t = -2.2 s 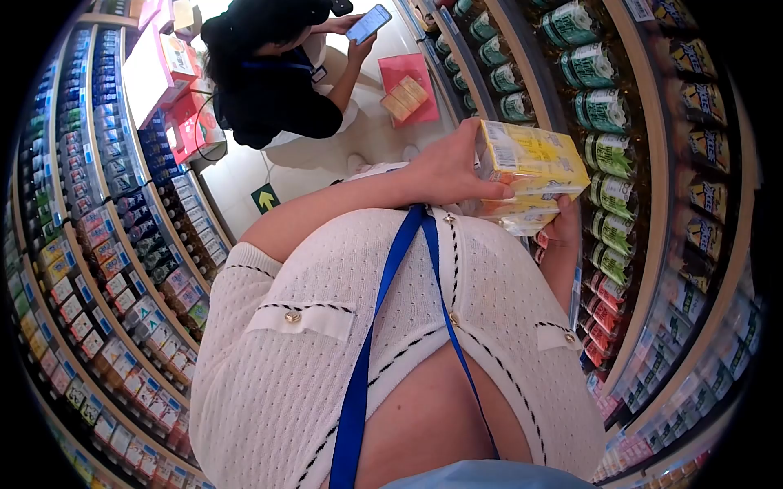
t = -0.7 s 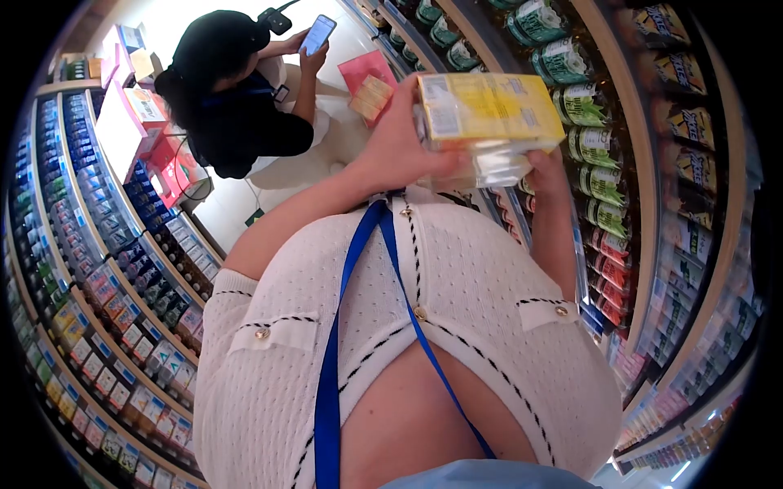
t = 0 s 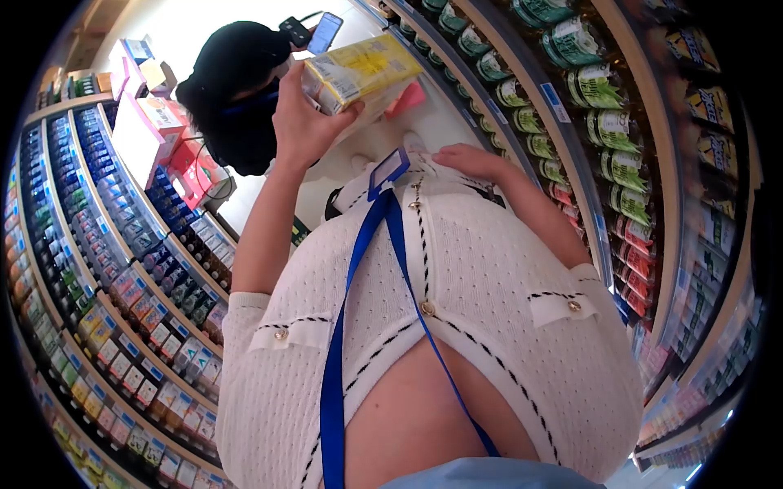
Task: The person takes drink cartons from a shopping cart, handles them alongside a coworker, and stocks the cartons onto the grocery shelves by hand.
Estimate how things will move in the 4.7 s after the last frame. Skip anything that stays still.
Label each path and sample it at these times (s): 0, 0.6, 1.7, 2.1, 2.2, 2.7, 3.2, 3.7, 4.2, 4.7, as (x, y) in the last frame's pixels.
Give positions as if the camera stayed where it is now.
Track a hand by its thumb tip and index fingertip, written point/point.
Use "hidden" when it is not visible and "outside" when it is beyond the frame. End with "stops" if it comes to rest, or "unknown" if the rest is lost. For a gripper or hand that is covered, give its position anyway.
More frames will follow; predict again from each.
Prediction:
yellow drink carton multipack: (361, 76) (460, 149) (480, 196) (478, 180) (474, 180) (444, 179) (440, 206) (473, 262) (500, 294) (502, 350)
left hand: (358, 106)/(306, 63) (429, 179)/(433, 109) (444, 212)/(475, 174) (431, 202)/(458, 161) (426, 202)/(452, 159) (382, 192)/(407, 153) (376, 227)/(401, 193) (434, 275)/(469, 256) (468, 319)/(494, 304) (476, 354)/(502, 346)
right hand: (434, 156)/(434, 162) (460, 90)/(433, 112) (462, 128)/(446, 138) (451, 111)/(446, 129) (449, 107)/(440, 127) (422, 107)/(414, 126) (425, 152)/(415, 149) (466, 190)/(443, 197) (484, 224)/(470, 235) (503, 319)/(489, 315)

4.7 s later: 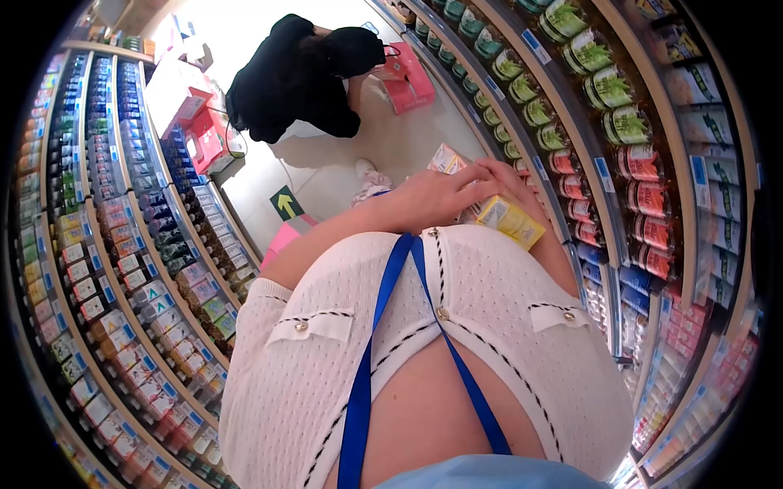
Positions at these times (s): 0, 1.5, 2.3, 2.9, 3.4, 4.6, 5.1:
yellow drink carton multipack: (502, 214) (508, 239) (393, 97) (395, 99) (397, 102) (392, 105) (391, 107)
left hand: (465, 221)/(498, 188) (475, 245)/(507, 208) (391, 112)/(380, 89) (396, 107)/(389, 91) (397, 109)/(392, 94) (391, 114)/(387, 99) (390, 115)/(386, 99)
right hand: (495, 161)/(478, 169) (507, 182)/(493, 189) (423, 69)/(427, 80) (403, 55)/(396, 59) (400, 71)/(410, 54) (402, 88)/(408, 84) (400, 67)/(417, 55)

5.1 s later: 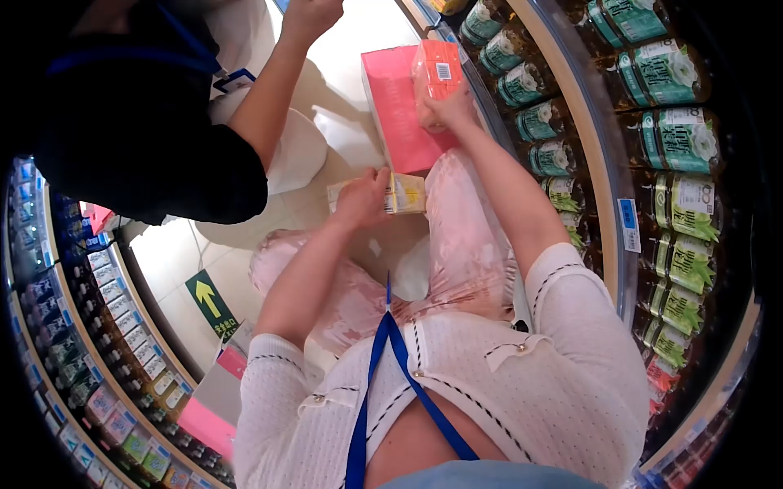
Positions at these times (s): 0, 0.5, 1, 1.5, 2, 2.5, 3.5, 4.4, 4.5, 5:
yellow drink carton multipack: (391, 193) (391, 185) (390, 180) (413, 170) (424, 161) (453, 152) (435, 130) (444, 150) (440, 147) (420, 144)
orange-pink drink carton multipack: (438, 79) (441, 80) (432, 65) (448, 91) (448, 91) (448, 91) (448, 91) (446, 72) (443, 68) (435, 63)
small blue and white price tag: hidden hidden hidden hidden (353, 193) (371, 183) (384, 133) hidden hidden hidden
left hand: (388, 214)/(384, 173) (387, 211)/(382, 165) (385, 208)/(381, 164) (387, 190)/(368, 141) (335, 143)/(358, 122) (369, 128)/(386, 122) (403, 141)/(381, 112) (411, 177)/(378, 154) (407, 174)/(372, 139) (408, 187)/(372, 161)
right hand: (427, 97)/(465, 77) (459, 111)/(473, 71) (418, 90)/(453, 68) (458, 134)/(445, 137) (504, 164)/(463, 171) (455, 188)/(476, 144) (432, 158)/(458, 123) (436, 118)/(449, 88) (429, 91)/(460, 67) (429, 89)/(455, 62)

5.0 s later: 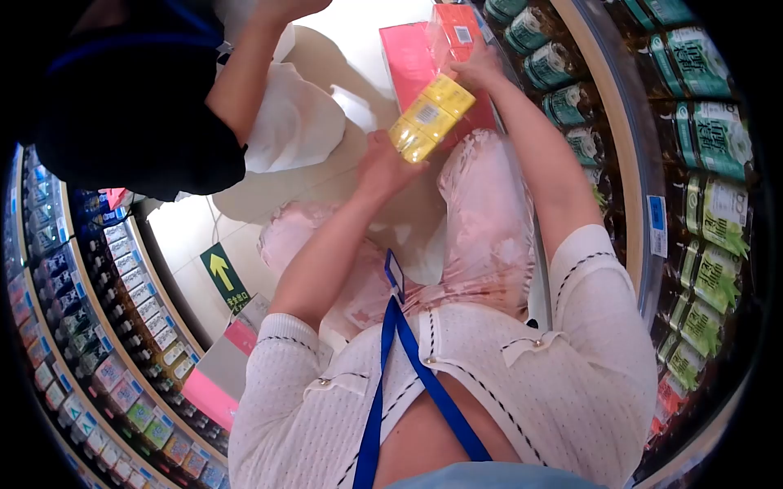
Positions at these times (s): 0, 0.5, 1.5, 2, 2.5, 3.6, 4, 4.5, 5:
yellow drink carton multipack: (431, 117) (422, 115) (415, 102) (415, 86) stops
orange-pink drink carton multipack: (455, 37) (454, 44) (454, 37) (455, 44) (528, 211) hidden hidden hidden hidden
left hand: (422, 165)/(385, 136) (429, 165)/(386, 139) (421, 152)/(399, 125) (428, 176)/(399, 147) (384, 268)/(383, 266) unknown
right hand: (449, 64)/(477, 37) (454, 90)/(479, 78) (438, 64)/(455, 43) (450, 69)/(483, 37) (543, 211)/(543, 200) unknown

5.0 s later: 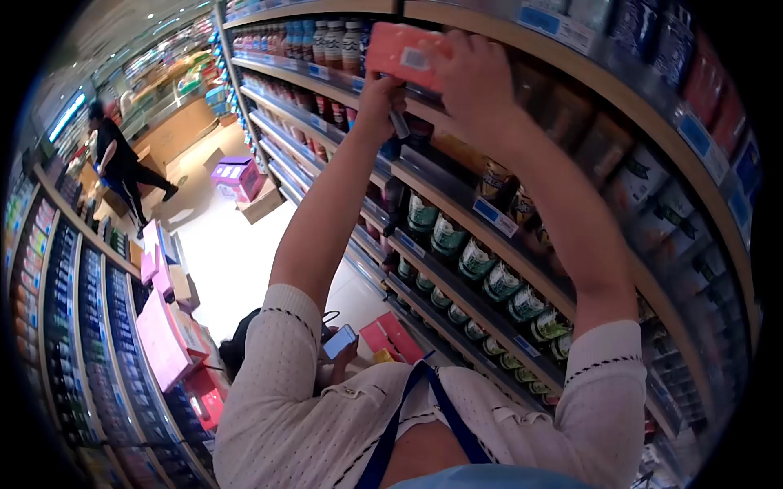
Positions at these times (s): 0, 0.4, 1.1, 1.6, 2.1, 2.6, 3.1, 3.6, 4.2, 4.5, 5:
orange-pink drink carton multipack: (414, 57) (447, 46) (442, 62) (452, 74) (467, 101) (450, 76) hidden hidden hidden hidden hidden
left hand: (400, 77)/(391, 62) (403, 66)/(415, 57) (414, 31)/(418, 37) (428, 31)/(424, 40) (408, 50)/(405, 52) (551, 77)/(539, 61) unknown
right hand: (442, 73)/(437, 44) (454, 67)/(456, 62) (474, 63)/(482, 62) (478, 42)/(490, 27) (509, 63)/(517, 44) (508, 216)/(514, 199) unknown

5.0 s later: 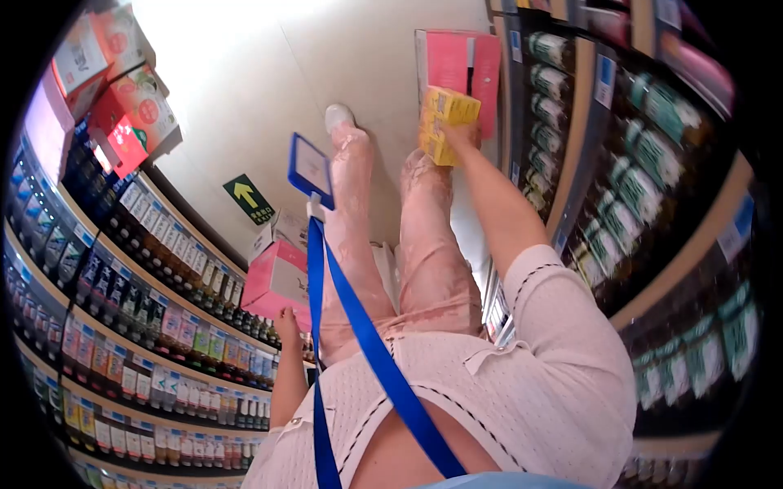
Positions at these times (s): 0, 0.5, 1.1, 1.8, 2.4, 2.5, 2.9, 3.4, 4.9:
yellow drink carton multipack: (448, 123) (691, 454) hidden hidden hidden hidden hidden hidden hidden
left hand: (288, 305)/(290, 306) (152, 271)/(169, 238) unknown

